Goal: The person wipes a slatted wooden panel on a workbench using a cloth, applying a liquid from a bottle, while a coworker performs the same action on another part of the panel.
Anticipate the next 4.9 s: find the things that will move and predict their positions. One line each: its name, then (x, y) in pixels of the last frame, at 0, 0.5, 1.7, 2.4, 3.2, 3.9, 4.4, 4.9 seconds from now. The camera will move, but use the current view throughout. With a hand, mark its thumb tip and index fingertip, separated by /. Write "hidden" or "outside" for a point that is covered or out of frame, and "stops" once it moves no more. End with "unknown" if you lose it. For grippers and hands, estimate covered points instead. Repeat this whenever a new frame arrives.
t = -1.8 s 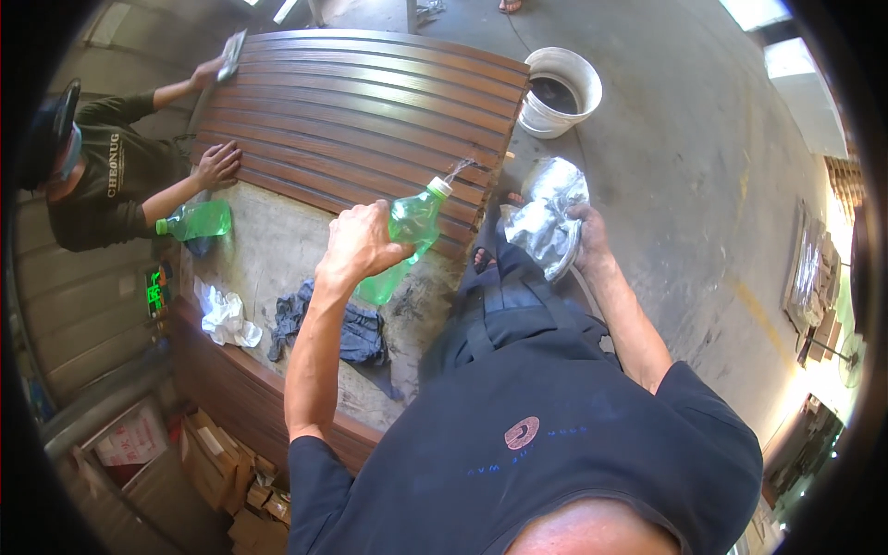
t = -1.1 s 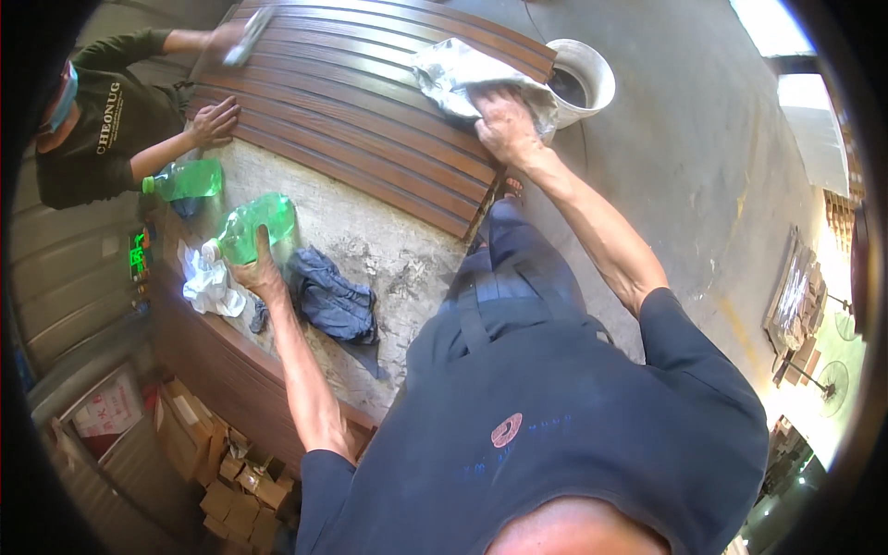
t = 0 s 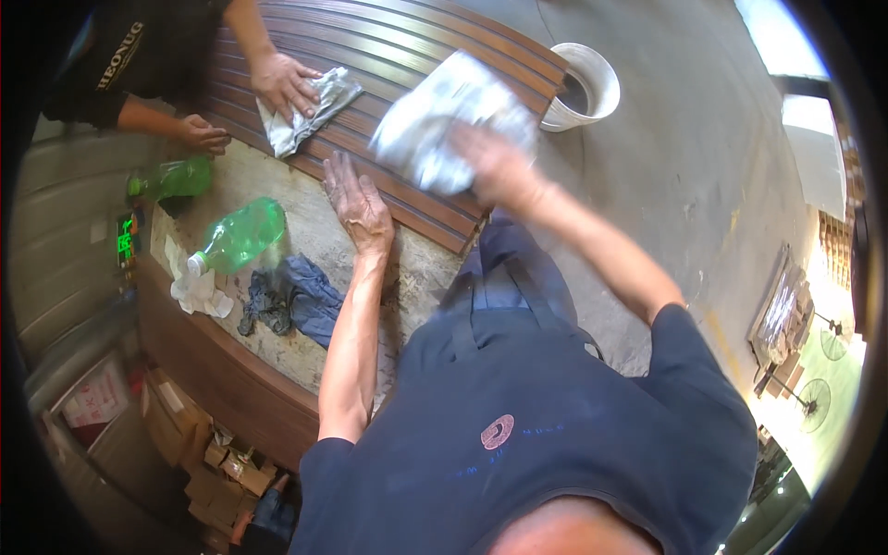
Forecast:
stained white cloth: (447, 122) (479, 111) (536, 135) (475, 149) (528, 171) (579, 215) (624, 213) (632, 232)
left hand: (369, 175)/(350, 151) (373, 169)/(352, 144) (374, 169)/(351, 146) (376, 175)/(358, 150) (368, 180)/(355, 155) (360, 212)/(338, 200) (370, 233)/(350, 218) (434, 238)/(413, 228)
right hand: (491, 160)/(459, 128) (516, 147)/(496, 120) (494, 191)/(498, 173) (503, 215)/(487, 195) (573, 182)/(558, 154) (601, 212)/(585, 203) (632, 207)/(621, 195) (637, 216)/(623, 204)

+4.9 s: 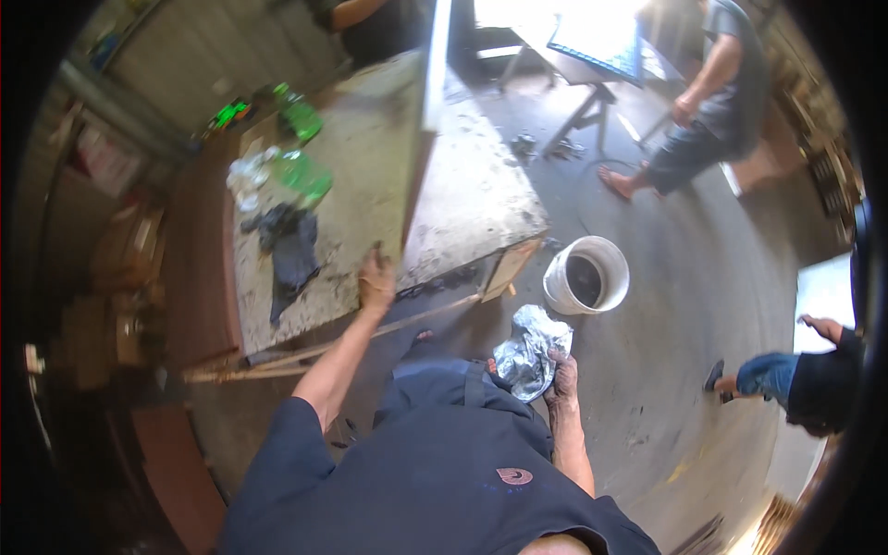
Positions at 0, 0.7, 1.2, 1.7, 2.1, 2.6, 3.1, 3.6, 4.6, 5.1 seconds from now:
stained white cloth: (533, 351) (358, 318) (260, 332) (285, 290) (302, 268) stops
large dark grey cloth: (293, 257) (293, 257) (302, 252) (330, 284) (401, 285) (457, 273) (466, 282) (464, 283) (500, 318) (487, 333)
left hand: (387, 259)/(381, 246) (324, 322)/(327, 298) (236, 331)/(238, 318) (251, 273)/(263, 263) (283, 247)/(274, 234) (426, 270)/(431, 260) (455, 291)/(461, 289) (465, 298)/(463, 264) (414, 310)/(423, 298) (398, 305)/(406, 300)
right hand: (548, 350)/(542, 338) (376, 298)/(368, 293) (313, 256)/(332, 242) (362, 276)/(371, 255) (444, 282)/(446, 261) (507, 267)/(515, 252) (462, 301)/(477, 280) (493, 284)/(476, 268) (517, 310)/(503, 293) (512, 323)/(502, 306)

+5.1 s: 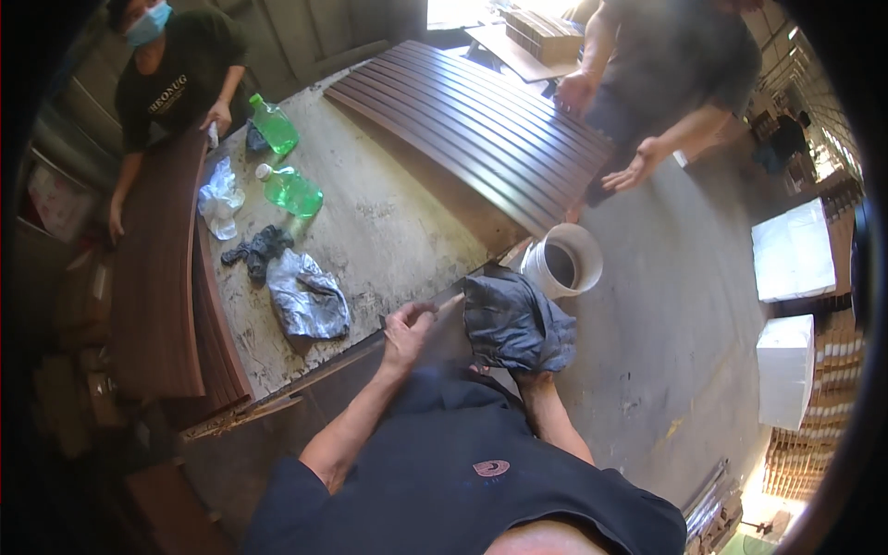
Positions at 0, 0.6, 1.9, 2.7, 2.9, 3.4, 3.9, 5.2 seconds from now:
large dark grey cloth: (515, 322) (477, 228) (434, 206) (336, 75) (340, 79) (439, 193) (415, 115) (501, 166)
left hand: (427, 311)/(432, 305) (444, 296)/(426, 263) (434, 254)/(406, 241) (444, 262)/(418, 254) (443, 259)/(416, 250) (427, 257)/(402, 243) stops
right hand: (532, 309)/(518, 296) (468, 255)/(463, 234) (456, 246)/(446, 211) (321, 80)/(324, 65) (325, 88)/(321, 74) (461, 221)/(441, 196) (409, 126)/(404, 104) (515, 190)/(506, 159)

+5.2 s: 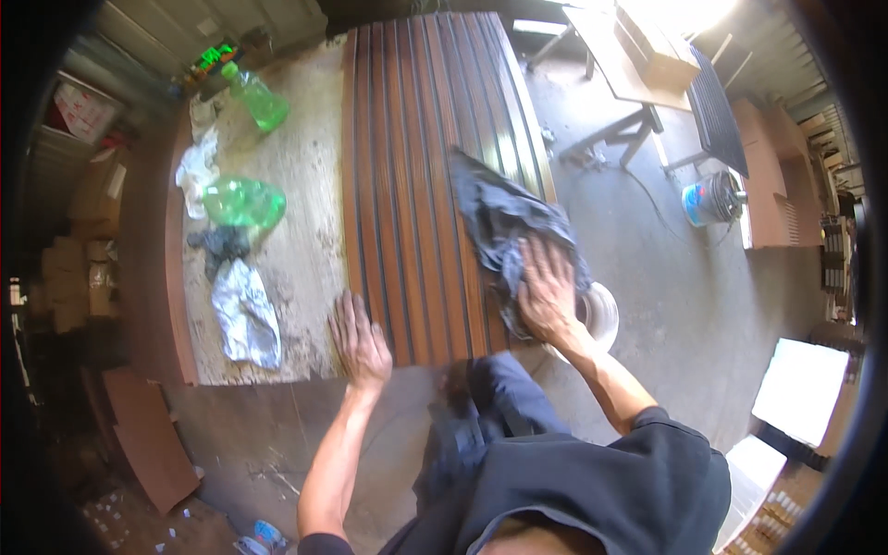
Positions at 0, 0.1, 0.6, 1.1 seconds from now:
large dark grey cloth: (520, 236) (554, 242) (496, 172) (471, 106)
slatted brown wooden panel: (444, 187) (447, 183) (403, 158) (411, 184)
left hand: (377, 323)/(359, 293) (385, 317)/(366, 287) (352, 280)/(330, 259) (352, 297)/(327, 275)
right hand: (525, 274)/(531, 230) (543, 277)/(558, 235) (498, 208)/(503, 173) (457, 116)/(458, 89)

